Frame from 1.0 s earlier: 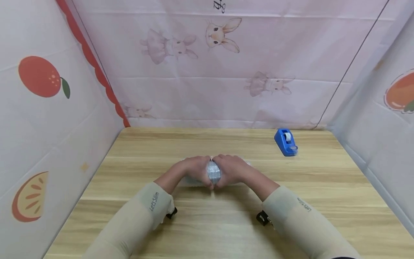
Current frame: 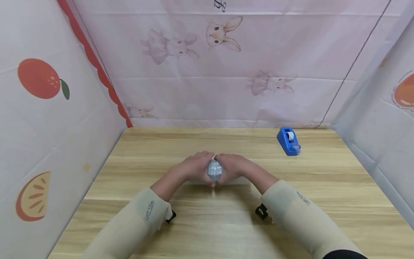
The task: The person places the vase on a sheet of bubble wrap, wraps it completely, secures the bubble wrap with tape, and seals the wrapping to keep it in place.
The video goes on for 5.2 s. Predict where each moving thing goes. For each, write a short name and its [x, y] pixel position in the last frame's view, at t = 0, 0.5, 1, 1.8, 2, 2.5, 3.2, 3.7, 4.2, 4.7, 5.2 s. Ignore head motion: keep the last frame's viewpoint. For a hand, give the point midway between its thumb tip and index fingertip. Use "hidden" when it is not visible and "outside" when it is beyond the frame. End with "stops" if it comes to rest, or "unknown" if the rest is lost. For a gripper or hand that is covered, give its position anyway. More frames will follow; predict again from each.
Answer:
right hand: [213, 175] [215, 175] [219, 175] [222, 168] [223, 169] [215, 170] [211, 170] [212, 168] [213, 171] stops

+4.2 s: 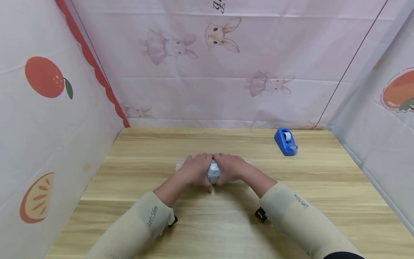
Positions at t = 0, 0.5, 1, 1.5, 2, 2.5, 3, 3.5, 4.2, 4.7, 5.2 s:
left hand: [210, 172] [209, 172] [209, 171] [209, 169] [209, 169] [209, 168] [211, 165] [212, 164] [210, 167] stops

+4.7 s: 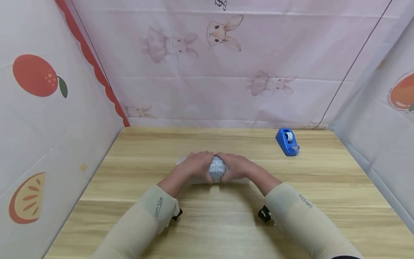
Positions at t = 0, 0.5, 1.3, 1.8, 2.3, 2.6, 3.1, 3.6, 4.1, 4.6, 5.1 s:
right hand: [215, 169] [216, 169] [214, 165] [209, 162] [212, 167] [212, 165] [214, 167] [214, 166] [214, 169] [213, 165] [215, 166]

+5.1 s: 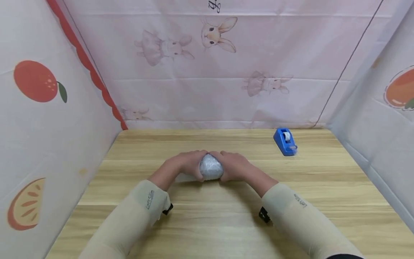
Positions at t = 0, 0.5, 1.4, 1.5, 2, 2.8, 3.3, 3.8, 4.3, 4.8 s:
left hand: [205, 168] [206, 166] [205, 163] [206, 163] [200, 170] [215, 153] [214, 158] [218, 157] stops
right hand: [212, 167] [213, 165] [207, 160] [207, 160] [208, 162] [212, 167] [214, 162] [218, 160] [221, 150] [230, 148]

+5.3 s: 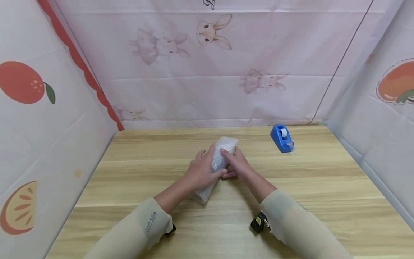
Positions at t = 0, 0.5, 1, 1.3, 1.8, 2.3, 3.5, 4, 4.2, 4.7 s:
right hand: [222, 147] [223, 146] [217, 150] [214, 152] [211, 152] [210, 155] [213, 155] [244, 138] [280, 133] [291, 144]

